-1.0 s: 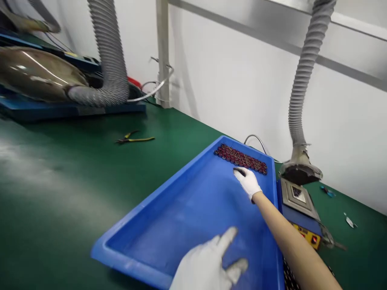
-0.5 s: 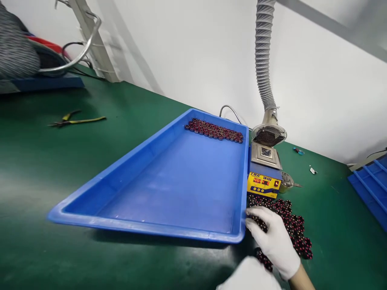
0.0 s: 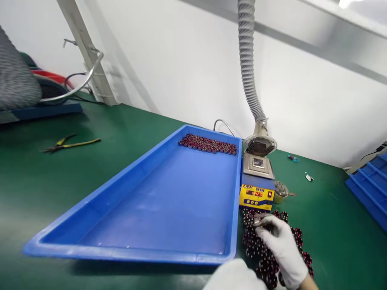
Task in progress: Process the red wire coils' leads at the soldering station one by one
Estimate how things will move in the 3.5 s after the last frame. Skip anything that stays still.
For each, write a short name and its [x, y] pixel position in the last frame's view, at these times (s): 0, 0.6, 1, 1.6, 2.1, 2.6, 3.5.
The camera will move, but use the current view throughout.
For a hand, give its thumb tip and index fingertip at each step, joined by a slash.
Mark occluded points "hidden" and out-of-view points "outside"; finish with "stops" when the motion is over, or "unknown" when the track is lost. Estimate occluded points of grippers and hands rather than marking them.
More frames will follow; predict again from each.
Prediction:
black coil with red wire: [267, 228] [263, 189] [256, 187] [250, 184] [247, 187] [248, 189] [251, 187]
left hand: [280, 264]/[275, 269] [259, 196]/[265, 183] [261, 195]/[259, 183] [235, 178]/[247, 182] [255, 193]/[256, 183] [236, 190]/[245, 185] [248, 186]/[251, 170]
right hand: [256, 228]/[256, 225] [277, 193]/[266, 180] [290, 181]/[283, 183] [250, 188]/[249, 176] [255, 187]/[248, 176] [254, 188]/[249, 179] [246, 191]/[248, 204]

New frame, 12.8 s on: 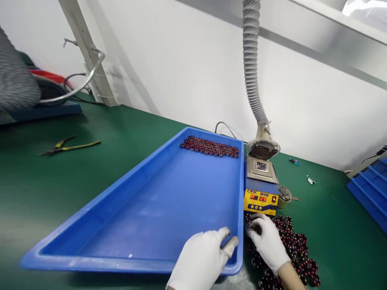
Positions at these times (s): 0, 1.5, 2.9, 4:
black coil with red wire: [256, 230] [268, 193] [261, 200] [261, 196]
left hand: [232, 238]/[231, 238] [264, 190]/[267, 190] [256, 199]/[259, 196] [247, 181]/[245, 172]
right hand: [252, 226]/[250, 226] [262, 195]/[259, 184] [267, 198]/[258, 189] [256, 198]/[265, 205]

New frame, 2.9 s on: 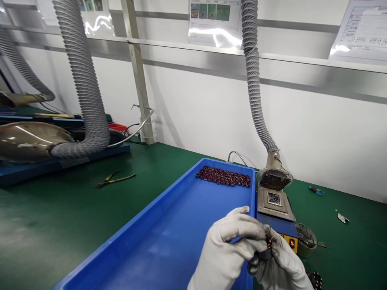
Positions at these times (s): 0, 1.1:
left hand: [259, 247]/[260, 244] [248, 223]/[247, 212]
right hand: [272, 245]/[264, 232] [263, 244]/[270, 255]

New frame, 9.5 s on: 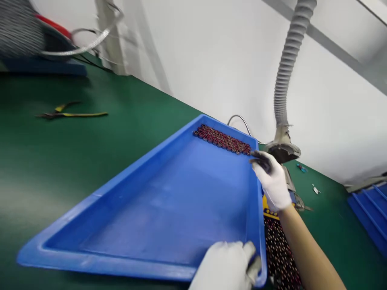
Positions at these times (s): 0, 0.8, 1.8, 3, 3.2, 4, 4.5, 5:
black coil with red wire: hidden [299, 234] [321, 214] [315, 209] [308, 209] [320, 213] [319, 215] [334, 219]
left hand: [255, 262]/[252, 266] [259, 250]/[258, 250] [324, 216]/[318, 206] [331, 222]/[328, 200] [321, 198]/[323, 199] [312, 205]/[324, 206] [311, 208]/[325, 213] [320, 210]/[331, 219]
right hand: [252, 165]/[253, 156] [287, 233]/[287, 228] [323, 220]/[321, 215] [324, 211]/[307, 196] [316, 210]/[302, 198] [327, 216]/[308, 200] [323, 216]/[303, 202] unknown

